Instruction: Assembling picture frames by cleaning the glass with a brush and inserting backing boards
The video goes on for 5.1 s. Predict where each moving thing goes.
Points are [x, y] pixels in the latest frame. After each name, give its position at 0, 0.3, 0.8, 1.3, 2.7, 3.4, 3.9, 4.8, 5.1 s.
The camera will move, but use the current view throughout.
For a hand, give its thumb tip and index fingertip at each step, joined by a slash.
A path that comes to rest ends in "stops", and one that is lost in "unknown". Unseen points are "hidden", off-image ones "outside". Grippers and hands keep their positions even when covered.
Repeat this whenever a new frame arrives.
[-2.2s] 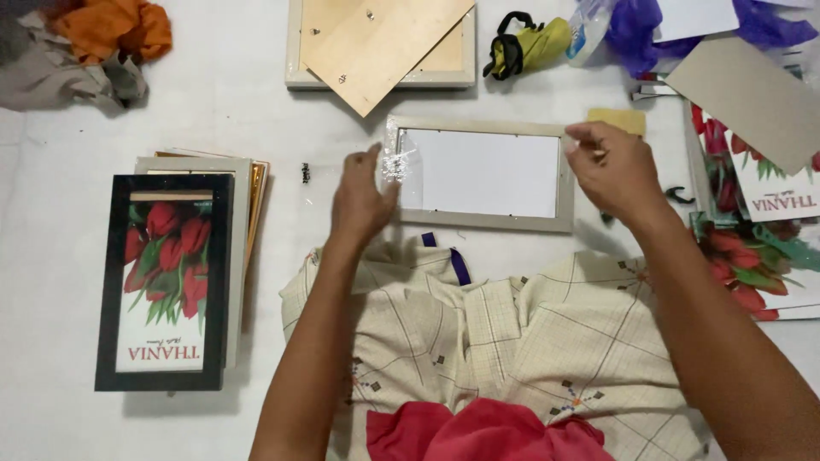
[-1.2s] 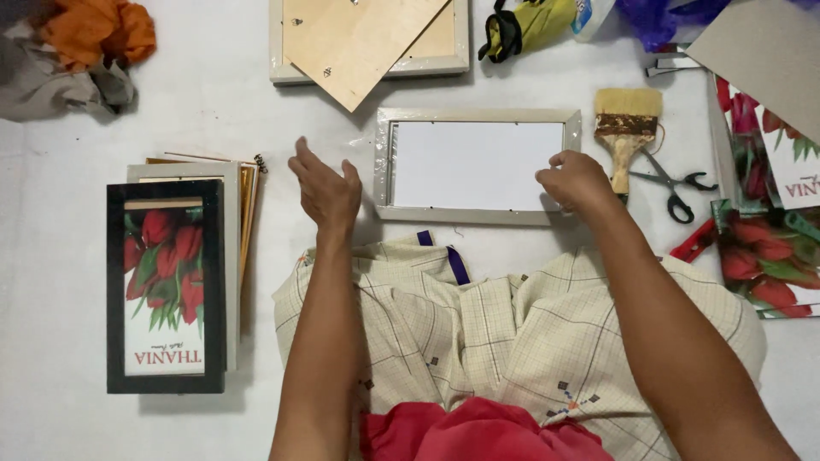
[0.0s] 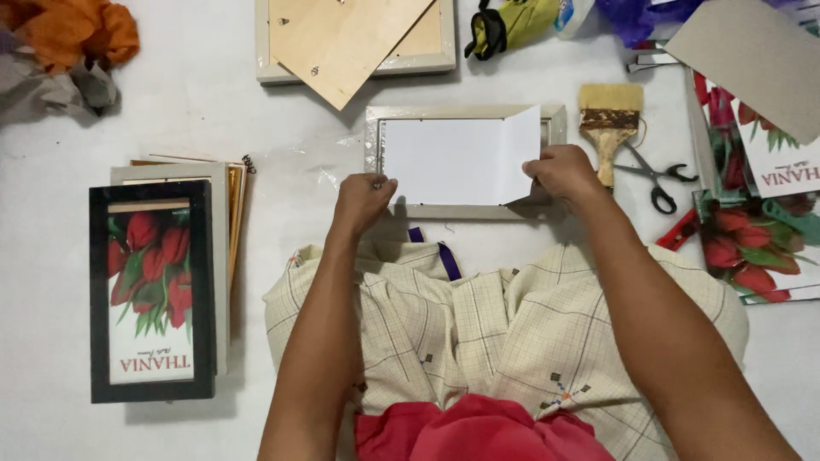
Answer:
white paper insert: [461, 160] [465, 160] [517, 157] [717, 128] [776, 27] stops
left hand: [393, 186]/[389, 188] [389, 184]/[382, 181] [381, 182]/[376, 178] [376, 173]/[364, 164] [386, 191]/[360, 199] [388, 193]/[358, 209] [373, 180]/[367, 206] [367, 174]/[358, 185] [369, 173]/[359, 181]
right hand: [525, 173]/[535, 178] [548, 169]/[547, 172] [598, 157]/[603, 160] [752, 185]/[753, 179] [547, 183]/[569, 168] [554, 176]/[576, 165] [555, 174]/[578, 171] [592, 166]/[609, 163] [596, 151]/[618, 143]

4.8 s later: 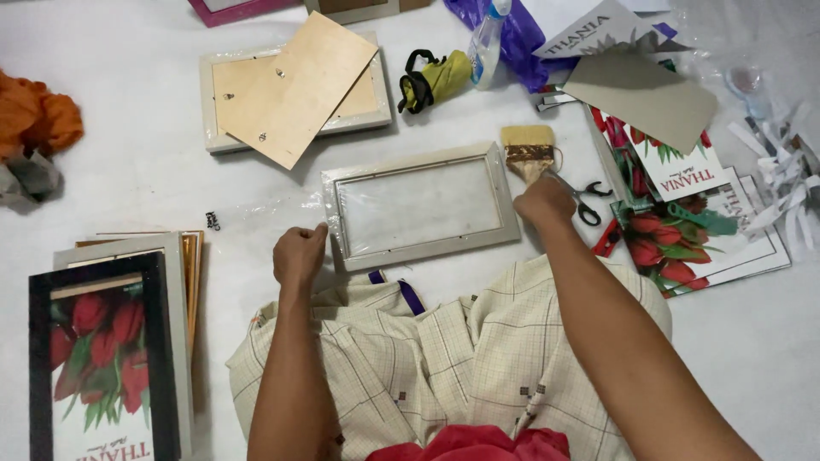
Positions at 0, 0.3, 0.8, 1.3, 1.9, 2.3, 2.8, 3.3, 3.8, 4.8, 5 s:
wide wooden paintbrush: [529, 156] [530, 153] [528, 157] [527, 160] [527, 160] [527, 160] [526, 157] [527, 160] [532, 132] [432, 205] [396, 225]
black-handled scissors: [580, 196] [580, 196] [580, 196] [569, 199] [586, 190] [571, 150] [571, 172] stops
left hand: [324, 230]/[316, 241] [325, 228]/[316, 237] [325, 228]/[316, 236] [325, 227]/[317, 234] [323, 228]/[312, 234] [322, 223]/[295, 221] [329, 255]/[294, 231] [340, 279]/[311, 233] [327, 266]/[296, 232] [320, 242]/[292, 214] [321, 243]/[292, 216]
right hand: [527, 201]/[541, 197] [526, 187]/[544, 179] [528, 194]/[540, 188] [573, 203]/[584, 198] [576, 188]/[583, 181] [563, 152]/[583, 126] [520, 207]/[519, 170] [519, 202]/[516, 191] [555, 144]/[550, 138] [441, 201]/[441, 199] [408, 224]/[405, 213]

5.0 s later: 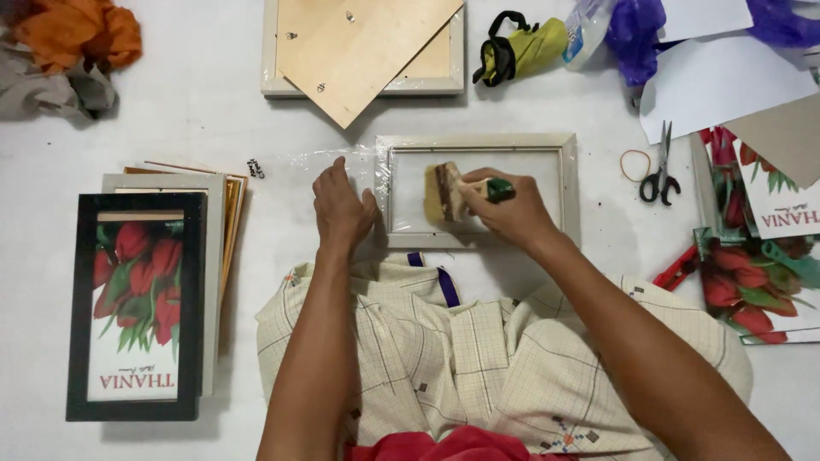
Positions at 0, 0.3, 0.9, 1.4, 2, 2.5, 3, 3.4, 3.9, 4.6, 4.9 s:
wide wooden paintbrush: [454, 192] [475, 173] [470, 189] [586, 140] [574, 162] [512, 178] [465, 190] [510, 175] [452, 193] [458, 185] [471, 167]
left hand: [367, 195]/[341, 161] [368, 194]/[343, 160] [371, 194]/[344, 161] [368, 193]/[342, 161] [367, 192]/[342, 159] [371, 192]/[345, 160] [373, 192]/[347, 159] [372, 192]/[347, 160] [373, 191]/[347, 157] [384, 192]/[359, 171] [382, 191]/[356, 168]
right hand: [468, 194]/[465, 181] [492, 168]/[483, 156] [493, 185]/[485, 172] [604, 144]/[597, 135] [602, 145]/[599, 141] [541, 186]/[535, 165] [492, 191]/[483, 175] [517, 164]/[519, 162] [474, 185]/[472, 169] [486, 179]/[482, 169] [495, 170]/[489, 159]

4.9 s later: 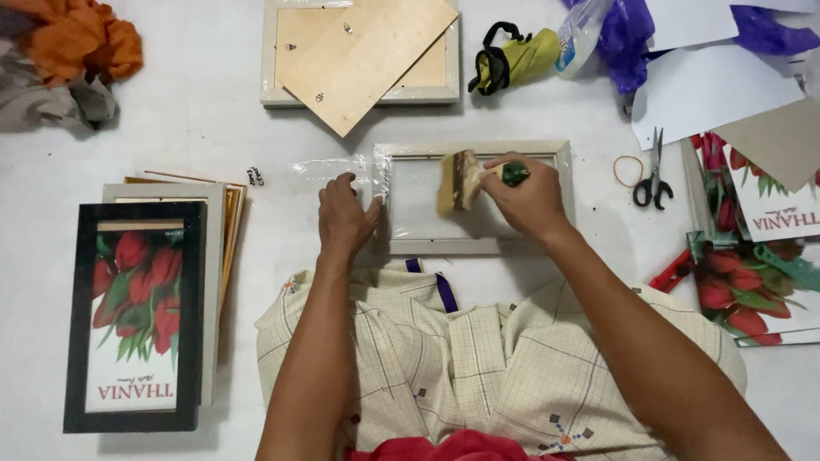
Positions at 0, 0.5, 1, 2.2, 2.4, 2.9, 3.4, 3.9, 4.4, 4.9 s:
wide wooden paintbrush: [466, 178] [518, 160] [431, 170] [511, 171] [514, 174] [517, 206] [532, 200] [571, 162] [441, 207] [438, 205]
right hand: [490, 181]/[483, 171] [518, 170]/[523, 155] [455, 185]/[454, 167] [529, 167]/[523, 163] [530, 179]/[525, 171] [539, 195]/[533, 185] [551, 182]/[549, 180] [587, 154]/[581, 151] [464, 197]/[461, 186] [463, 203]/[461, 188]

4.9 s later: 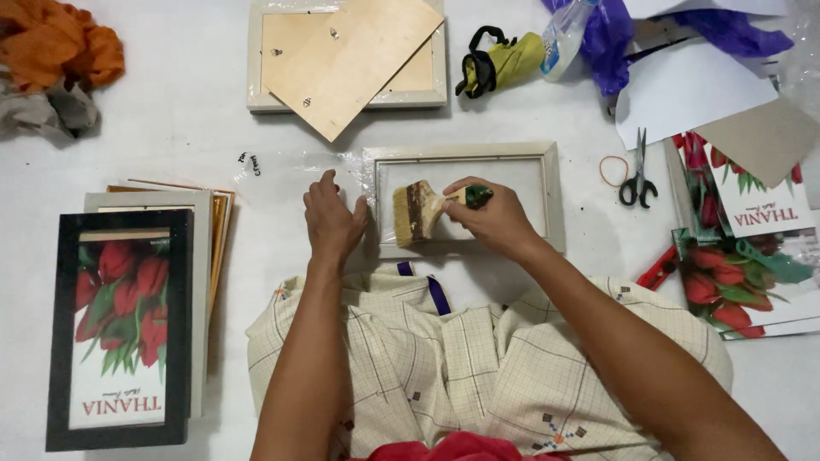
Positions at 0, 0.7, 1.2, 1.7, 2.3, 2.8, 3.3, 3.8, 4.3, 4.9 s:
wide wooden paintbrush: [424, 210] [425, 215] [432, 198] [531, 166] [544, 205] [471, 188] [426, 194] [505, 197] [654, 218] [628, 229]
left hand: [362, 202]/[333, 175] [362, 198]/[333, 172] [363, 199]/[335, 172] [361, 199]/[333, 173] [362, 199]/[332, 172] [364, 197]/[332, 172] [360, 195]/[329, 171] [356, 192]/[328, 167] [339, 180]/[278, 178] [329, 191]/[307, 197]
right hand: [448, 207]/[446, 193] [455, 201]/[451, 187] [455, 195]/[452, 184] [558, 161]/[550, 152] [565, 179]/[565, 187] [495, 183]/[498, 173] [455, 188]/[457, 177] [525, 184]/[526, 178] [620, 146]/[627, 148] [604, 192]/[625, 179]

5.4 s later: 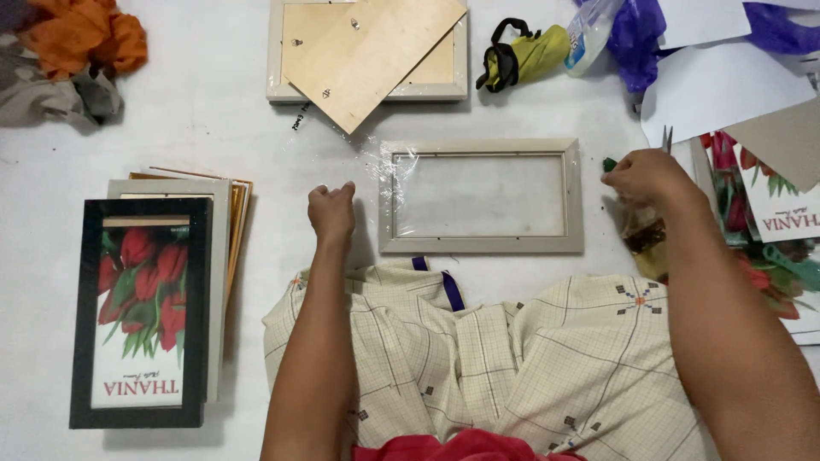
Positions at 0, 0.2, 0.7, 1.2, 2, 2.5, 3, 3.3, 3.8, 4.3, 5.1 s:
wide wooden paintbrush: [643, 230] [659, 225] stops
tulip print card with grey back: [782, 192] [782, 192] [782, 192] [806, 195] outside outside [602, 120] [456, 177] [470, 148] [493, 153] [489, 183]
left hand: [348, 185]/[326, 190] [353, 187]/[324, 189] [385, 186]/[347, 165] [385, 187]/[337, 165] [373, 178]/[327, 159] [363, 182]/[323, 167] [444, 197]/[463, 178] [437, 177]/[436, 182] [400, 178]/[428, 170] [423, 180]/[417, 168] [416, 178]/[402, 173]
right hand: [607, 183]/[617, 187] [598, 190]/[609, 190] [651, 175]/[657, 177] [770, 215]/[790, 246] outside outside [507, 220]/[511, 224] [460, 231]/[491, 181] [504, 192]/[498, 183] [595, 141]/[591, 122] [558, 191]/[575, 169]

